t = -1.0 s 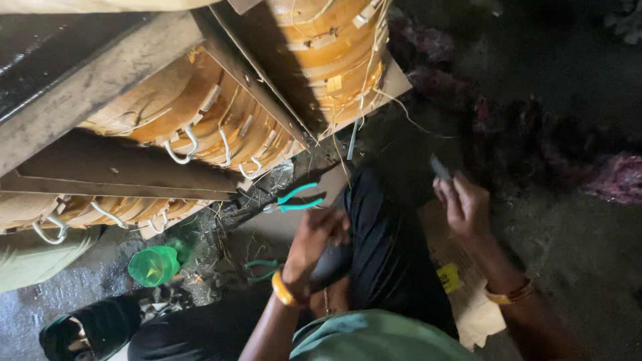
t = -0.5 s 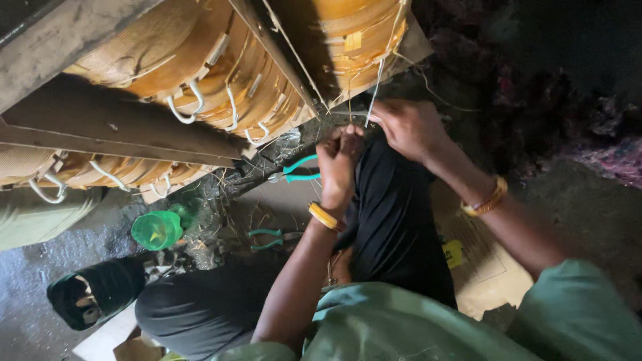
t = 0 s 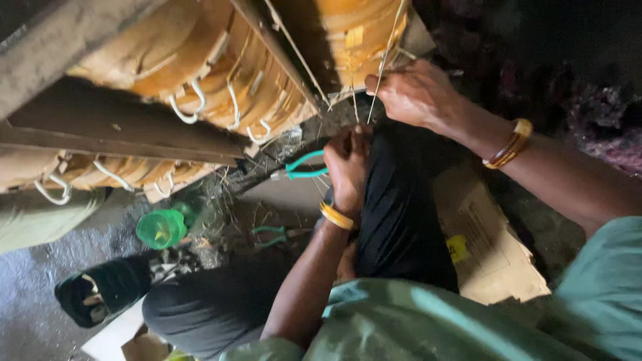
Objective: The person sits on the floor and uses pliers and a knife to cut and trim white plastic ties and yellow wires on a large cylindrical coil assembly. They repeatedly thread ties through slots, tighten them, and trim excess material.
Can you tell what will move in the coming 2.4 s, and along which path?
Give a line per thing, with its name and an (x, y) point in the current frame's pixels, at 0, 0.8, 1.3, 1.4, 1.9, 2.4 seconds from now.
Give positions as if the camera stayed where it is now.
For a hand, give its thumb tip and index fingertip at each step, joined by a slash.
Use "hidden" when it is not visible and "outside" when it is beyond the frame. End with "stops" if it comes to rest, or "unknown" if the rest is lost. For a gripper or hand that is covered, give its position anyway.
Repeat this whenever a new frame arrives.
small knife: (369, 90) (371, 174) (389, 248) (385, 250) (301, 220) (310, 211)
thin pale tie strip: (355, 108) (354, 152) (363, 157) (356, 162) (289, 280) outside
left hand: (358, 130)/(368, 136) (349, 183)/(359, 192) (354, 108)/(369, 116) (361, 133)/(371, 150) (242, 298)/(225, 290) (271, 339)/(272, 338)
right hand: (384, 111)/(381, 107) (378, 172)/(375, 164) (395, 259)/(386, 249) (389, 259)/(382, 250) (309, 215)/(312, 205) (318, 169)/(314, 156)

